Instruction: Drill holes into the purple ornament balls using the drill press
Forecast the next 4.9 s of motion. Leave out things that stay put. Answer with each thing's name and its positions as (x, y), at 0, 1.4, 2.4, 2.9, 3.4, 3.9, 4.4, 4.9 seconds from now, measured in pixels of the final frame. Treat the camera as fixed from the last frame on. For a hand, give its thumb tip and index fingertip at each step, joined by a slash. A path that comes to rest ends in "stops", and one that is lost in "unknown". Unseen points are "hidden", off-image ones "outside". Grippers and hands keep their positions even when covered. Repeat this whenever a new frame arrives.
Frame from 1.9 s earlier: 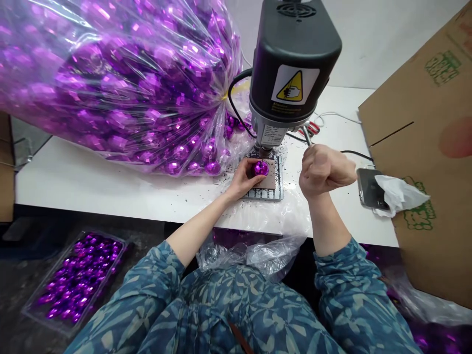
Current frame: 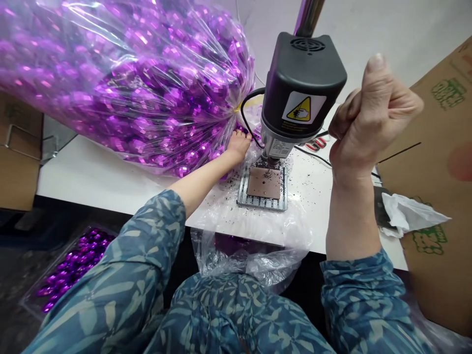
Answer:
purple ornament ball: hidden (250, 184) (246, 199) (239, 199) (242, 202) (247, 204) (297, 239) (313, 253)
red-handled scissors: (316, 143) (316, 143) (309, 142) (305, 148) (306, 145) (319, 144) (324, 282) (333, 302)
drill press lever with red knob: (327, 132) (325, 136) (340, 113) stops
left hand: (254, 146)/(253, 142) (250, 181)/(248, 178) (247, 200)/(241, 189) (243, 204)/(233, 191) (249, 210)/(236, 194) (249, 204)/(241, 195) (306, 249)/(292, 227) (325, 266)/(308, 239)
right hand: (405, 56)/(349, 120) (394, 72)/(353, 116) (297, 140)/(304, 134) (298, 142)/(305, 138) (297, 139)/(304, 135) (313, 139)/(316, 138) (299, 296)/(314, 270) (316, 303)/(312, 290)

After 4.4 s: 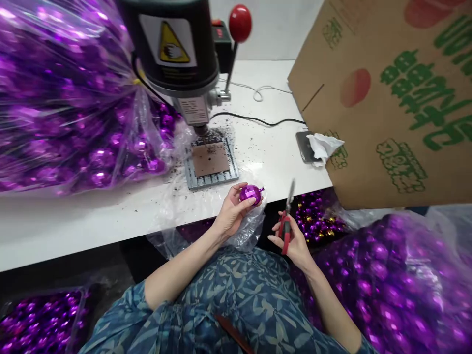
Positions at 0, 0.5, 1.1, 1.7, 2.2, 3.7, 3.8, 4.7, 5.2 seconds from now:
purple ornament ball: (251, 195) (266, 200) (277, 208) (283, 217) (285, 221) (286, 222) (285, 222) (190, 182) (201, 184)
red-handled scissors: (286, 218) (296, 229) (284, 238) (285, 238) hidden (300, 239) (303, 235) (292, 178) (286, 145)
left hand: (258, 199)/(246, 187) (275, 205)/(261, 191) (288, 211)/(272, 199) (296, 222)/(280, 209) (300, 228)/(281, 212) (290, 216)/(291, 215) (289, 212)/(290, 210) (184, 177)/(186, 176) (194, 182)/(196, 180)
right hand: (267, 237)/(275, 213) (283, 236)/(279, 228) (271, 250)/(265, 240) (278, 248)/(273, 238) unknown

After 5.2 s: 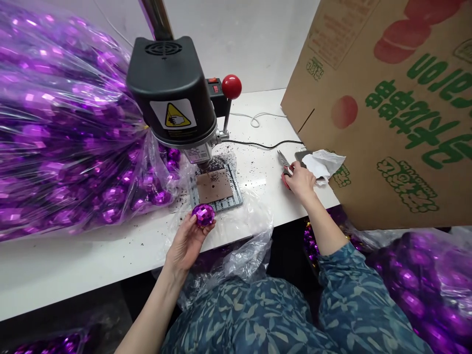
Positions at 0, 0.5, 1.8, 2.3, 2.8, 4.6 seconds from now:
purple ornament ball: (204, 214) (198, 212) (202, 181) (211, 180) stops
red-handled scissors: (285, 166) (275, 159) (253, 168) stops
drill press lever with red knob: (229, 102) (229, 102) (218, 112) (219, 112) (209, 127) (209, 140)
left hand: (196, 214)/(199, 209) (189, 211)/(194, 207) (204, 183)/(193, 178) (218, 187)/(206, 175) stops
right hand: (282, 173)/(292, 169) (270, 164)/(279, 160) (199, 30)/(205, 49) (198, 31)/(214, 48) outside/(219, 90) (215, 107)/(227, 143)

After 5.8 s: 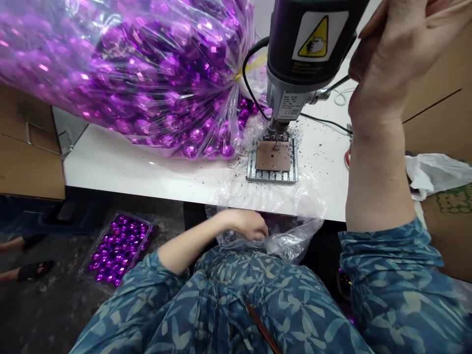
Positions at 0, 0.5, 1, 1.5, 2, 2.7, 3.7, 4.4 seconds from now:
purple ornament ball: hidden hidden (239, 128) (248, 152) (265, 151) (275, 150) stops
drill press lever with red knob: (347, 79) (352, 72) (355, 70) (349, 75) (351, 79) (352, 76) (333, 100) (329, 105)
right hand: outside/(386, 34) outside/(362, 40) outside/(360, 39) outside/(361, 39) outside/(363, 42) outside/(372, 41) (378, 74)/(347, 70) (366, 94)/(333, 129)

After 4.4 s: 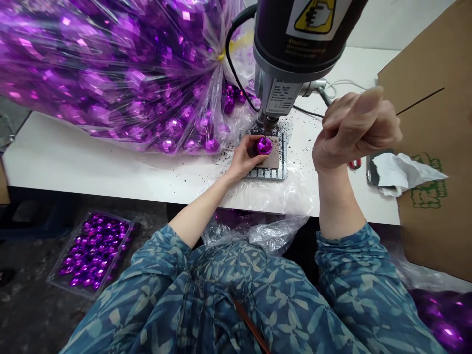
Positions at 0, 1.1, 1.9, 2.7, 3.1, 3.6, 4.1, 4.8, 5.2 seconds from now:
purple ornament ball: hidden hidden (236, 99) (256, 137) (262, 144) stops
drill press lever with red knob: (327, 99) (351, 65) (367, 51) (355, 63) (355, 64) (353, 70) (339, 89) (331, 97) (326, 103)
left hand: (270, 157)/(261, 138) (246, 245)/(252, 235) (241, 106)/(236, 94) (256, 140)/(248, 130) (265, 151)/(258, 136) (272, 156)/(262, 141) stops

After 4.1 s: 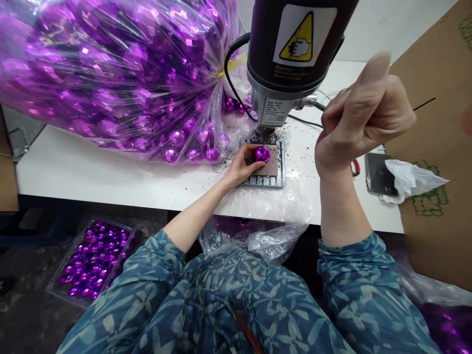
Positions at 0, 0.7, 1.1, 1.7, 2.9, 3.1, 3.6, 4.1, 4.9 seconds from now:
purple ornament ball: (263, 154) (262, 154) (262, 153) (249, 204) hidden hidden hidden hidden hidden
purple ornament ball: hidden hidden hidden hidden hidden (234, 114) (231, 144) (230, 153) (243, 154)
drill press lever with red knob: (322, 107) (318, 112) (314, 117) (334, 82) (335, 73) (336, 75) (335, 78) (335, 79) (336, 85)
left hand: (270, 164)/(259, 150) (268, 163)/(260, 149) (269, 164)/(260, 150) (254, 211)/(254, 197) (241, 115)/(243, 107) (239, 132)/(244, 120) (226, 135)/(227, 134) (225, 144)/(230, 145) (243, 152)/(238, 148)
right hand: (379, 69)/(320, 108) (354, 108)/(315, 140) (334, 134)/(309, 153) outside/(341, 38) unknown

